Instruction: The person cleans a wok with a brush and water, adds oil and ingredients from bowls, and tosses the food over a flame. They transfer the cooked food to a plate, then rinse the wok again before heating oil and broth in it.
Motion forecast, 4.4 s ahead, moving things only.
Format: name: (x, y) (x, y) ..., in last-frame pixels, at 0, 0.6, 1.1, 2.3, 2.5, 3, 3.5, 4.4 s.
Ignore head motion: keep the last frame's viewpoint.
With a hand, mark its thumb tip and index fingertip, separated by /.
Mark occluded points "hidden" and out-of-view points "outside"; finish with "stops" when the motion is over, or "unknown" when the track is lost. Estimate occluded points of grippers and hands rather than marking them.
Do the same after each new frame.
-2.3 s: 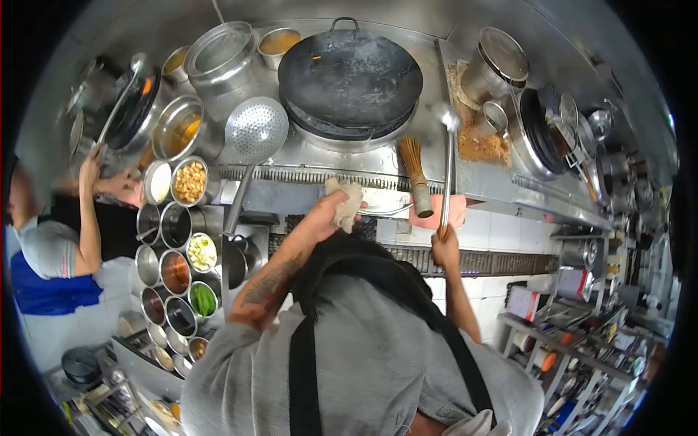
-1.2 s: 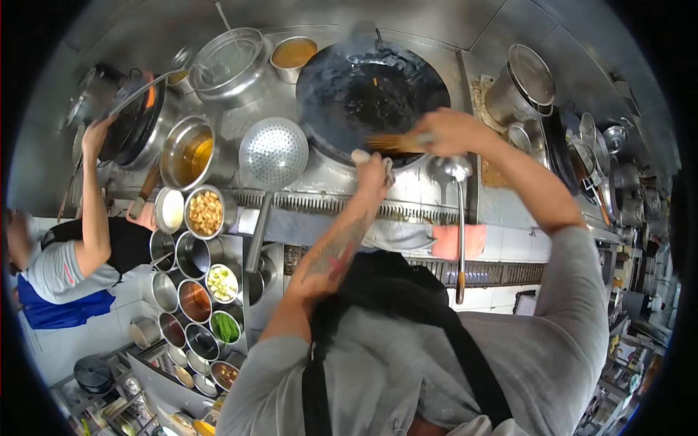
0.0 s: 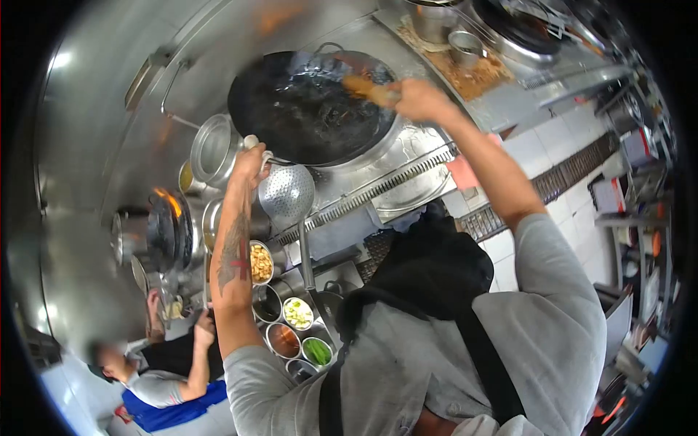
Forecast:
black wok: (313, 107) (323, 94) (330, 108) (317, 98) (317, 98) (316, 101) (330, 98) (330, 98)
bamboo wok brush: (373, 92) (307, 149) (424, 44) (332, 61) (314, 112) (320, 127) (441, 136) (447, 143)
beige cloth: (256, 149) (268, 147) (324, 160) (337, 223) stops
blue-grey towel: (340, 233) (340, 233) (340, 233) (340, 233) (340, 233) (340, 233) (340, 233) (398, 220)
left hand: (265, 141)/(267, 146) (285, 149)/(271, 150) (320, 147)/(324, 148) (364, 125)/(357, 132) (361, 126)/(356, 131) (363, 130)/(356, 133) (380, 200)/(369, 185) (400, 255)/(398, 254)
right hand: (388, 99)/(392, 90) (351, 166)/(348, 154) (429, 78)/(443, 52) (340, 74)/(344, 73) (324, 104)/(324, 101) (320, 109)/(329, 110) (444, 133)/(447, 120) (420, 243)/(422, 242)

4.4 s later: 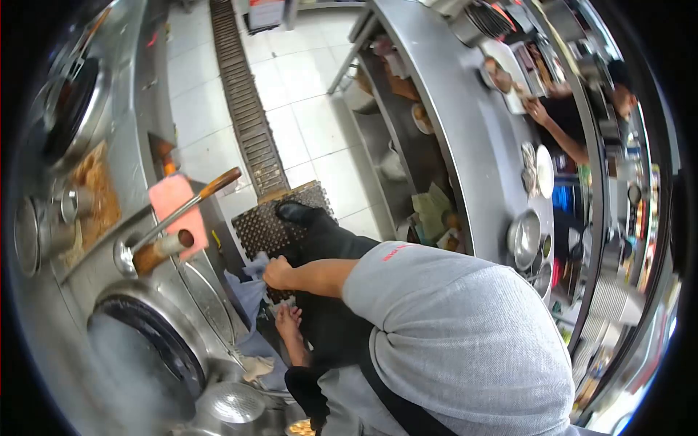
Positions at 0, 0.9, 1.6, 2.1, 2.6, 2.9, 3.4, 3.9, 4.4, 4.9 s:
black wok: (133, 376) (133, 376) (138, 383) (146, 392) (150, 397) (147, 396) (145, 396) (149, 399) (154, 406) (153, 403)
bamboo wok brush: (161, 250) (161, 250) (155, 259) (111, 396) (145, 383) (89, 369) (68, 356) (75, 378) (67, 357) (77, 370)
blue-grey towel: (250, 294) (249, 306) (276, 380) stops
left hand: (285, 300)/(285, 298) (274, 295)/(279, 310) (150, 363)/(162, 367) (153, 366)/(159, 367) (160, 370)/(168, 372) stops
right hand: (271, 279)/(271, 275) (276, 300)/(253, 295) (175, 263)/(148, 250) (126, 399)/(107, 393) (140, 389)/(134, 380) (99, 378)/(92, 366) (79, 357)/(75, 347) (87, 388)/(81, 375) (81, 358)/(72, 347) (86, 374)/(76, 361)

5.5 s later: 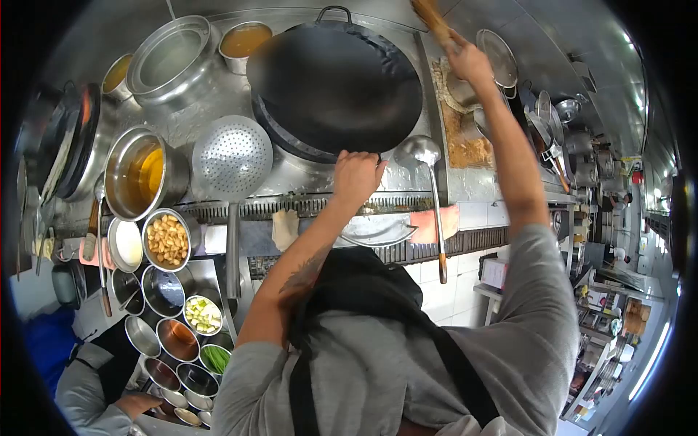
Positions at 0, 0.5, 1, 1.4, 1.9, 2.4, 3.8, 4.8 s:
black wok: (336, 87) (345, 85) (347, 83) (355, 93) (355, 97) (347, 90) stops
bamboo wok brush: (435, 23) (422, 49) (490, 69) (423, 197) (416, 199) stops
long steel ladle: (435, 199) (435, 199) (435, 199) (435, 199) (435, 199) (435, 199) (440, 198) (516, 94)
fine mesh strainer: (497, 58) (497, 58) (497, 58) (497, 58) (497, 58) (497, 58) (498, 47) (386, 66)
left hand: (385, 161)/(374, 162) (392, 164)/(379, 162) (395, 164)/(378, 165) (409, 172)/(388, 175) (413, 178)/(399, 177) (409, 177)/(399, 167) (515, 87)/(510, 91) (379, 179)/(378, 176)
right hand: (439, 48)/(451, 46) (425, 70)/(429, 66) (490, 94)/(497, 90) (447, 225)/(449, 212) (407, 272)/(407, 256) (345, 266)/(345, 260) (455, 257)/(455, 257) (552, 105)/(549, 102)

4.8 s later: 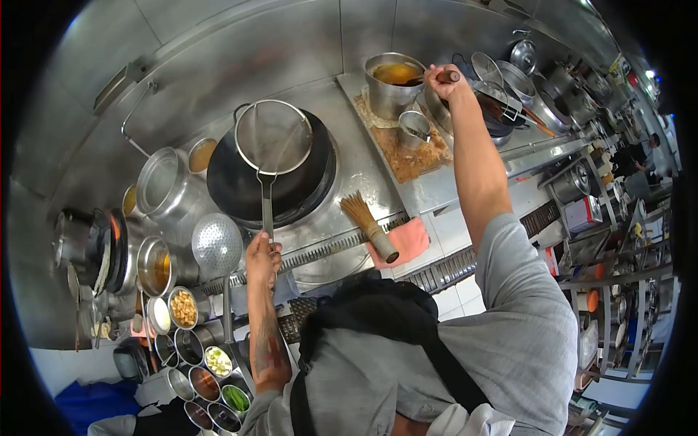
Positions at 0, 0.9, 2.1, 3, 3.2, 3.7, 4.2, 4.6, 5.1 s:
long steel ladle: (417, 77) (324, 151) (408, 62) (413, 77) (410, 75) (421, 76) (351, 111) (370, 106) (406, 74)
fine mesh strainer: (273, 137) (254, 157) (277, 149) (281, 162) (287, 157) (283, 154) (270, 145) (267, 164) (275, 154)
left hand: (265, 228)/(272, 226) (251, 234)/(256, 232) (270, 228)/(274, 227) (271, 228)/(281, 226) (278, 224)/(288, 221) (277, 228)/(287, 225) (266, 224)/(272, 221) (263, 237)/(268, 237) (270, 224)/(279, 223)
right hand: (434, 62)/(430, 63) (346, 183)/(333, 171) (426, 51)/(426, 53) (417, 80)/(418, 83) (413, 56)/(419, 58) (439, 53)/(445, 57) (374, 105)/(374, 105) (383, 136)/(376, 131) (406, 51)/(406, 56)

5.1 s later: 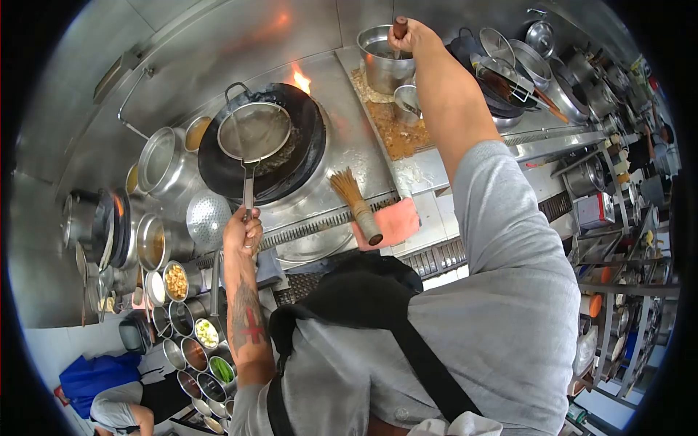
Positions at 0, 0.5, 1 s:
long steel ladle: (397, 46) (414, 41) (299, 115)
right hand: (392, 21)/(393, 26) (434, 18)/(433, 21) (323, 100)/(325, 101)

